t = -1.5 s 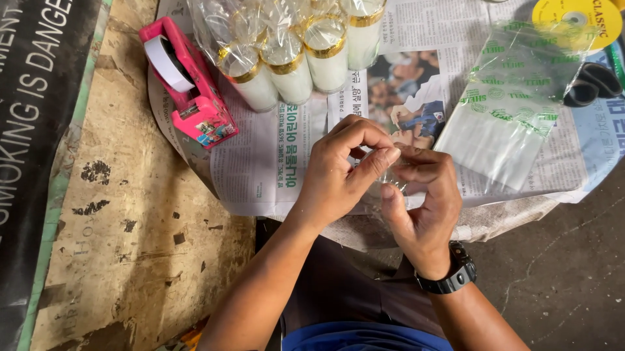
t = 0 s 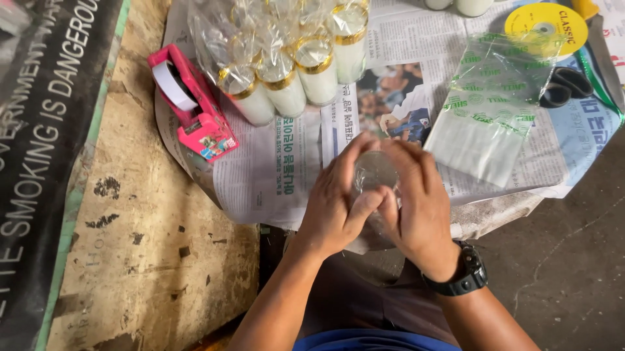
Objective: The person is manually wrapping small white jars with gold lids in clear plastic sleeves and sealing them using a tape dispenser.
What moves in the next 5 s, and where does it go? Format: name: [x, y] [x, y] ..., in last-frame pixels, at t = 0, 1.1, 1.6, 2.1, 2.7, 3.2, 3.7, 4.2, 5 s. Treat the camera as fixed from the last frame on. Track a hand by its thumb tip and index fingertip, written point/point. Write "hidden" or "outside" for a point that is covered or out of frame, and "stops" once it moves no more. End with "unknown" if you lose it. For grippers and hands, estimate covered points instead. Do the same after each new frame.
white gold-rimmed jar in clear plastic wrap: [374, 177] outside hidden hidden hidden hidden hidden hidden hidden
white jar with gold rim: hidden hidden outside outside [347, 111] [338, 110] stops
clear plastic sleeve: hidden hidden hidden hidden [476, 156] [485, 160] [477, 149] [469, 130] [480, 137]
left hand: [379, 195]/[366, 140] outside outside outside [381, 135]/[383, 114] [470, 148]/[466, 146] [485, 123]/[472, 132] [480, 83]/[479, 91] [452, 142]/[457, 148]
right hand: [381, 186]/[376, 145] [429, 183]/[428, 153] [439, 181]/[425, 162] [435, 187]/[430, 165] [487, 184]/[491, 162] [505, 148]/[510, 150] [478, 135]/[483, 130] [473, 131]/[500, 92] [505, 180]/[514, 140]

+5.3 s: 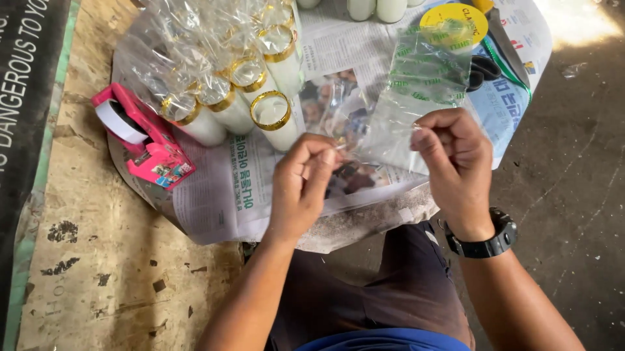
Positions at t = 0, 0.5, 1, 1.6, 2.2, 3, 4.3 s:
white jar with gold rim: [276, 121] [276, 121] [280, 130] [330, 238] [311, 195] [328, 145] [340, 184]
clear plastic sleeve: [366, 129] [350, 137] [340, 149] [330, 162] [321, 127] [325, 124] [351, 210]
left hand: [330, 149]/[338, 158] [324, 155]/[329, 162] [279, 144]/[262, 95] [301, 242]/[296, 190] [302, 213]/[292, 179] [305, 150]/[310, 144] [287, 201]/[272, 152]
right hand: [418, 125]/[417, 127] [405, 153]/[405, 153] [383, 160]/[376, 152] [359, 156]/[350, 146] [354, 177]/[354, 174] [354, 148]/[355, 146] [333, 190]/[313, 182]

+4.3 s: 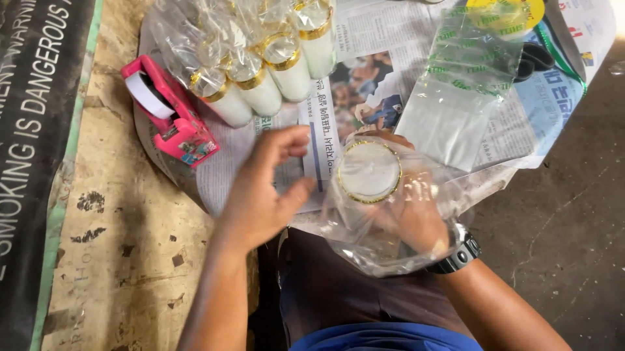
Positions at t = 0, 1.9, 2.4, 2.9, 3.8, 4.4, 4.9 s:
white jar with gold rim: [370, 172] [385, 147] [374, 142] [391, 131] [346, 150] [340, 148] [338, 145]
clear plastic sleeve: [383, 200] [361, 152] [365, 151] [392, 139] [374, 147] [357, 145] [348, 144]
right hand: [363, 177]/[345, 167] [382, 178]/[394, 124] [360, 166]/[361, 154] [369, 155]/[400, 115] [393, 159]/[397, 101] [387, 149]/[377, 106] [369, 150]/[365, 125]

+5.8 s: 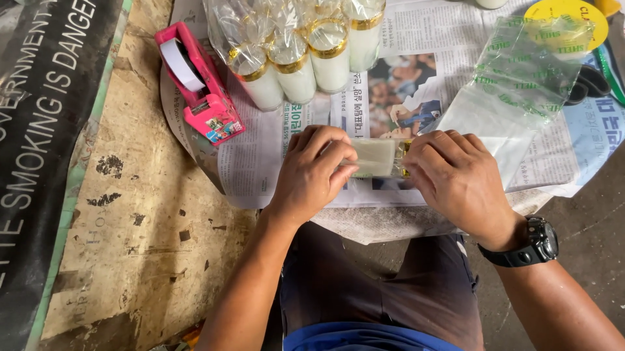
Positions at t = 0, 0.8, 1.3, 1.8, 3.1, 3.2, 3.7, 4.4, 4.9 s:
white jar with gold rim: [377, 158] [379, 164] [379, 165] [376, 165] [370, 160] [370, 161] [369, 160] [365, 161] [361, 162]
clear plastic sleeve: [382, 158] [385, 165] [384, 166] [381, 166] [373, 162] [373, 163] [372, 161] [368, 163] [364, 163]
left hand: [358, 165]/[346, 159] [353, 168]/[348, 165] [349, 166]/[345, 171] [340, 159]/[333, 163] [179, 104]/[186, 115] [184, 94]/[193, 112] [169, 115]/[174, 111] [210, 109]/[213, 105] [235, 96]/[196, 105]
right hand: [408, 157]/[414, 161] [411, 171]/[413, 173] [414, 175]/[417, 178] [422, 180]/[421, 172] [411, 170]/[402, 153] [411, 170]/[402, 151] [409, 169]/[400, 149] [405, 171]/[398, 150] [401, 172]/[393, 152]

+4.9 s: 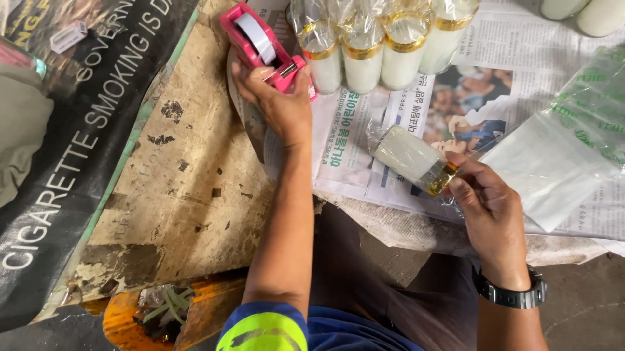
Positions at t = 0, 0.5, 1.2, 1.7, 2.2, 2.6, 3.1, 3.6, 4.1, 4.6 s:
white jar with gold rim: [414, 160] [418, 165] [416, 159] [417, 160] [420, 160] [440, 156] [444, 159] stops
clear plastic sleeve: [417, 162] [421, 167] [419, 161] [419, 162] [422, 162] [443, 159] [448, 163] stops
left hand: [305, 69]/[267, 70] [252, 86]/[228, 80] [248, 72]/[252, 76] [242, 81]/[252, 86] [239, 111]/[245, 106] [447, 166]/[459, 182] [453, 156]/[460, 170] [453, 176]/[457, 159] [466, 159]/[459, 150] [469, 154]/[461, 152]
right hand: [454, 180]/[451, 158] [460, 185]/[456, 163] [456, 180]/[453, 158] [455, 180]/[454, 160] [459, 179]/[455, 160] [467, 178]/[462, 156] [471, 177]/[467, 161] [472, 176]/[467, 156] [471, 179]/[467, 156] [465, 179]/[465, 157]

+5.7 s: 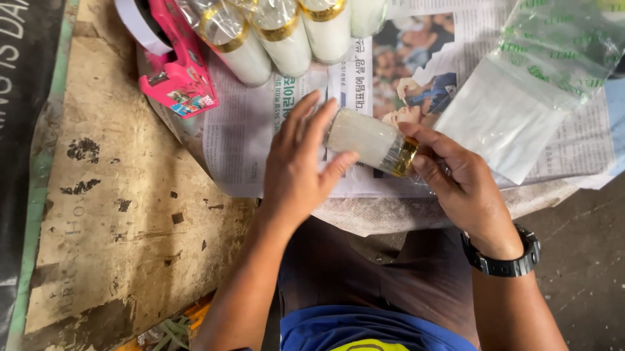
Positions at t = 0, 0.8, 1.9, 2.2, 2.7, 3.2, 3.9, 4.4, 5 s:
pink tape dispenser: [170, 53] [166, 44] [157, 54] [159, 60] [165, 62] stops
left hand: [357, 150]/[332, 99] [189, 70]/[111, 56] [137, 89]/[150, 81] [162, 96]/[167, 92] [198, 137]/[218, 140] [314, 126]/[340, 136] [341, 137]/[346, 124] [351, 159]/[344, 109] [344, 120]/[346, 106]
right hand: [416, 160]/[407, 128] [414, 167]/[405, 130] [409, 168]/[404, 133] [410, 171]/[406, 132] [413, 174]/[407, 136] [412, 168]/[406, 130] stops

